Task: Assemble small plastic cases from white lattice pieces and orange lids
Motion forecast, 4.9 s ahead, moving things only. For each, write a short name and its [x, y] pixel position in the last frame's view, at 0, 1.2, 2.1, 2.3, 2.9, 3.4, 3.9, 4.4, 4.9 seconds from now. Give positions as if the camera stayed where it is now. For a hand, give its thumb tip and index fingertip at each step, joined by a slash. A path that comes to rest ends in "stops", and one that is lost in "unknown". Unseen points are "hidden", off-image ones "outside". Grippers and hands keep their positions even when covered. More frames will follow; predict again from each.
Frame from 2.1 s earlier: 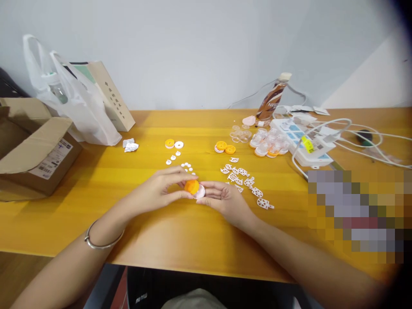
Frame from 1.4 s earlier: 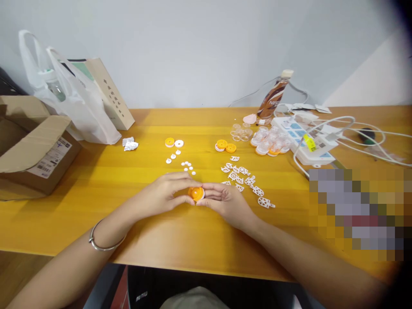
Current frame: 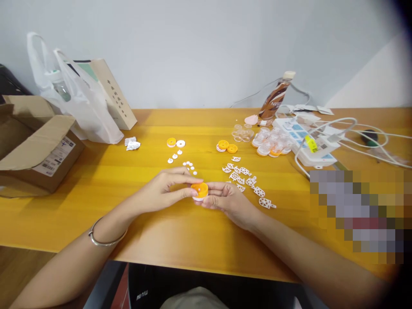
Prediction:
orange round lid: [200, 189] [188, 191] [184, 189] [185, 190] [219, 191] [206, 188] [201, 170] [204, 173] [205, 182]
white round case base: [200, 197] [201, 190] [203, 185] [203, 184] [215, 170] [215, 170] [207, 180] [208, 183] [208, 186]
left hand: [196, 192]/[206, 184] [196, 192]/[199, 190] [192, 192]/[199, 181] [189, 197]/[194, 185] [208, 200]/[212, 185] [209, 195]/[215, 179] [196, 173]/[197, 170] [201, 178]/[197, 181] [205, 188]/[205, 171]
right hand: [203, 201]/[196, 191] [200, 200]/[199, 184] [204, 195]/[202, 180] [205, 192]/[203, 178] [215, 177]/[216, 165] [216, 178]/[216, 164] [209, 190]/[205, 175] [209, 189]/[204, 179] [207, 194]/[202, 182]

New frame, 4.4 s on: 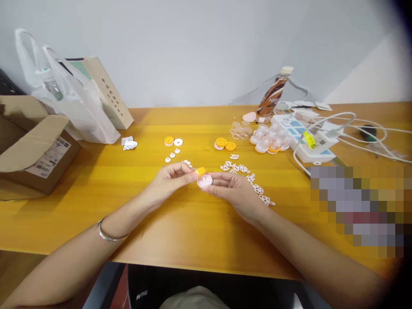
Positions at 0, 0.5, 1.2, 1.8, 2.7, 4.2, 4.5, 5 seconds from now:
orange round lid: [200, 172] [201, 180] [200, 185] [195, 189] [198, 201] stops
white round case base: [205, 181] [205, 185] [204, 188] [196, 193] [198, 208] stops
white lattice piece: hidden hidden hidden hidden [243, 164] [204, 180] [206, 183] [206, 185]
left hand: [197, 176]/[193, 179] [202, 187]/[202, 169] [206, 197]/[200, 185] [198, 199]/[201, 189] [205, 177]/[207, 172] [201, 179]/[204, 174] [202, 180]/[206, 177] [202, 187]/[212, 179]
right hand: [206, 188]/[201, 177] [203, 192]/[199, 180] [203, 196]/[199, 178] [202, 197]/[202, 184] [241, 166]/[247, 167] [212, 182]/[209, 180] [211, 184]/[207, 182] [211, 184]/[209, 184]

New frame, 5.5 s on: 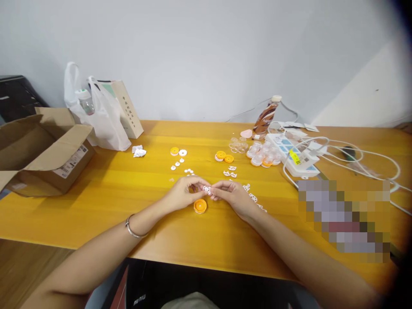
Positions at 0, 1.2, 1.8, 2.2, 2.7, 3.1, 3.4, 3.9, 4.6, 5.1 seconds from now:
white lattice piece: [207, 190] [208, 190] [205, 217] [210, 212] [211, 189] [216, 180] [218, 177] [215, 182] stops
small white lattice piece: [227, 173] [227, 173] [227, 173] [214, 173] [197, 172] [206, 182] [205, 178] [211, 181] stops
left hand: [208, 192]/[210, 189] [207, 191]/[211, 191] [217, 179]/[224, 173] [229, 175]/[230, 176] [198, 172]/[199, 168] [208, 185]/[209, 180] [207, 182]/[209, 178] [210, 183]/[216, 177] [211, 184]/[216, 179] [215, 183]/[213, 178]
right hand: [211, 189]/[210, 192] [214, 188]/[213, 187] [215, 218]/[209, 212] [218, 212]/[212, 207] [218, 190]/[217, 187] [221, 181]/[221, 178] [223, 177]/[225, 175] [220, 186]/[221, 173] [218, 185]/[222, 175] [219, 187]/[222, 180]

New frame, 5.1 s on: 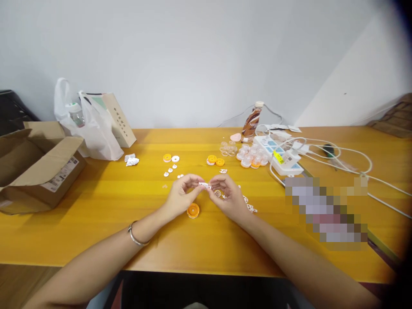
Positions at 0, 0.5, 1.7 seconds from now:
white lattice piece: [206, 185] [207, 185] [192, 206]
small white lattice piece: [203, 185] [204, 185] [190, 205]
left hand: [205, 186]/[203, 182] [203, 189]/[204, 183] [196, 210]/[194, 210]
right hand: [209, 190]/[212, 182] [212, 191]/[208, 184] [192, 221]/[196, 209]

